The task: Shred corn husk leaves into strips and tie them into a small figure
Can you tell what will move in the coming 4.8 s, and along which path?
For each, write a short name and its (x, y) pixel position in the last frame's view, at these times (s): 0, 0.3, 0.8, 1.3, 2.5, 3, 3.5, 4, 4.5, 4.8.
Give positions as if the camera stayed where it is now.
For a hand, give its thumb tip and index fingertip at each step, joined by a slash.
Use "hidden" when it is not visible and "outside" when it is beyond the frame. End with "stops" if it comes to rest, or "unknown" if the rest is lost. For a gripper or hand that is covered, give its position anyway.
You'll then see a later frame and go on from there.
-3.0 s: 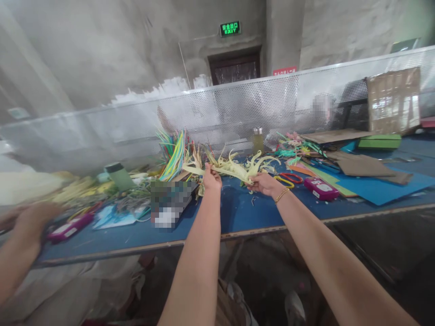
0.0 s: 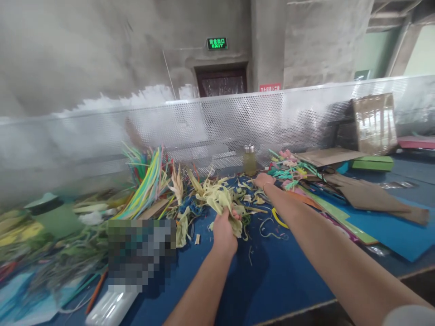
bunch of pale yellow corn husk leaves: (222, 201) (215, 199) (216, 200) (217, 203) (220, 199) (215, 206) (216, 205) (219, 201) (235, 206) (243, 210)
left hand: (228, 204)/(230, 206) (223, 204)/(225, 206) (222, 205)/(224, 205) (217, 208)/(218, 207) unknown
right hand: (254, 181)/(258, 182) (253, 183)/(257, 183) (242, 181)/(243, 179) (236, 199)/(239, 198) (233, 210)/(235, 213) (246, 187)/(249, 186) (258, 177)/(259, 179) (237, 195)/(239, 198) (240, 194)/(242, 199) (255, 185)/(257, 190)

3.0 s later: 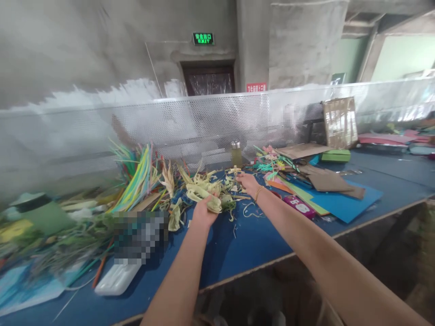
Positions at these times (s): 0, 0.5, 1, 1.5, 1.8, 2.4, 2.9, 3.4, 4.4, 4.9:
bunch of pale yellow corn husk leaves: (205, 195) (205, 194) (208, 190) (222, 193) (229, 197) (220, 191) (216, 191) (212, 186) stops
left hand: (213, 196)/(209, 191) (214, 197)/(211, 190) (218, 194)/(217, 190) (232, 203)/(231, 201) (237, 209)/(236, 207) (228, 199)/(226, 198) (227, 197)/(224, 199) (223, 192)/(219, 193) (222, 191)/(218, 191) (228, 198)/(222, 195)
right hand: (232, 178)/(234, 178) (242, 170)/(243, 171) (223, 184)/(225, 187) (225, 183)/(228, 187) (239, 175)/(241, 180) (234, 180)/(237, 186) (233, 186)/(234, 189) (223, 199)/(225, 198) (227, 197)/(228, 197) (229, 197)/(228, 197)

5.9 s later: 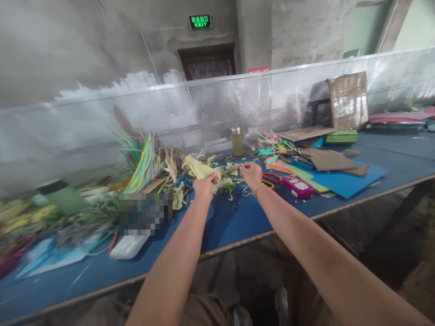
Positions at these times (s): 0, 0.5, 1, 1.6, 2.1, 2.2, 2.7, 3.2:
bunch of pale yellow corn husk leaves: (203, 170) (210, 169) (209, 170) (210, 170) (215, 169) (215, 169) (207, 172) (207, 173)
left hand: (218, 173)/(212, 173) (220, 175)/(214, 173) (223, 175)/(216, 175) (226, 177)/(220, 175) (227, 178)/(221, 177) (228, 178)/(222, 177) (220, 174)/(214, 173) (212, 169)/(210, 168)
right hand: (244, 168)/(243, 170) (226, 177)/(228, 178) (226, 180)/(226, 182) (226, 174)/(227, 175) (229, 178)/(229, 179) (232, 175)/(232, 176) (251, 157)/(248, 164) (223, 183)/(227, 187)

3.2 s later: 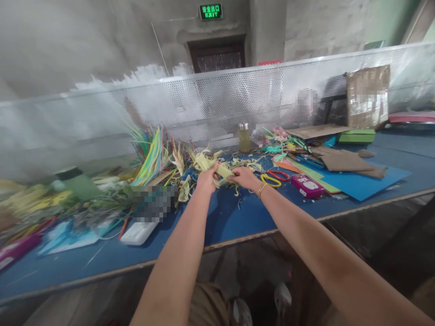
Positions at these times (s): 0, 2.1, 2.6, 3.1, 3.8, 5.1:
bunch of pale yellow corn husk leaves: (213, 168) (252, 147) (249, 146) (242, 149) (222, 160) (227, 162)
left hand: (218, 163)/(216, 163) outside unknown
right hand: (229, 178)/(233, 183) (248, 160)/(250, 160) (246, 159)/(247, 159) (242, 161)/(244, 161) (227, 174)/(229, 174) (232, 172)/(234, 172)

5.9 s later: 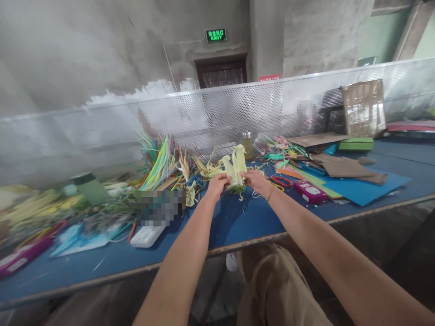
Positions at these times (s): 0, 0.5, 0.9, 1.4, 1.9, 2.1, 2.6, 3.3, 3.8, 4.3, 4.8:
bunch of pale yellow corn husk leaves: (235, 168) (234, 168) (232, 171) (228, 172) (240, 173) (242, 173) (245, 172) (237, 180) (232, 176) (231, 174) (227, 171)
left hand: (234, 179)/(230, 179) (236, 178)/(232, 179) (230, 173)/(226, 175) (231, 172)/(230, 172) (243, 184)/(239, 184) (243, 188)/(239, 188) (244, 186)/(243, 188) (241, 179)/(236, 177) (233, 175)/(229, 173) (232, 173)/(228, 174) (235, 176)/(231, 176)
right hand: (239, 174)/(242, 175) (238, 174)/(241, 175) (242, 176)/(249, 178) (244, 178)/(247, 182) (239, 173)/(240, 174) (241, 169)/(243, 171) (246, 165)/(250, 168) (235, 176)/(239, 177) (235, 178)/(238, 178) (237, 175)/(239, 176) (233, 181)/(237, 180)

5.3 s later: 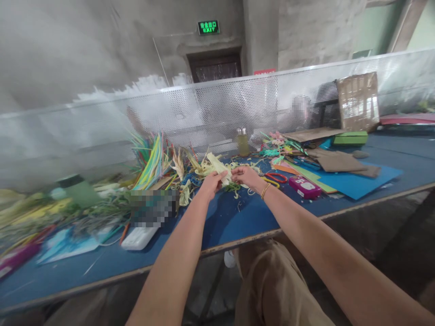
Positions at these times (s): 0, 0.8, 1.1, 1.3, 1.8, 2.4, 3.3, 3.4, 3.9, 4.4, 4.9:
bunch of pale yellow corn husk leaves: (219, 168) (213, 171) (213, 171) (208, 169) (233, 170) (236, 169) (228, 169) (228, 169) (233, 173) (227, 183) (221, 180)
left hand: (229, 173)/(226, 174) (223, 170)/(221, 172) (222, 170)/(218, 172) (219, 170)/(217, 172) (238, 184)/(236, 184) (239, 184)/(239, 180) (225, 172)/(222, 173) (224, 172)/(222, 173) (232, 175)/(229, 175) (217, 165)/(215, 168) (201, 161)/(207, 168)
right hand: (231, 180)/(231, 174) (228, 179)/(231, 181) (228, 180)/(233, 182) (229, 173)/(234, 180) (233, 170)/(237, 174) (236, 166)/(239, 169) (234, 170)/(237, 171) (234, 170)/(237, 171) (230, 175)/(234, 177) (228, 188)/(232, 187) (228, 191)/(229, 189)

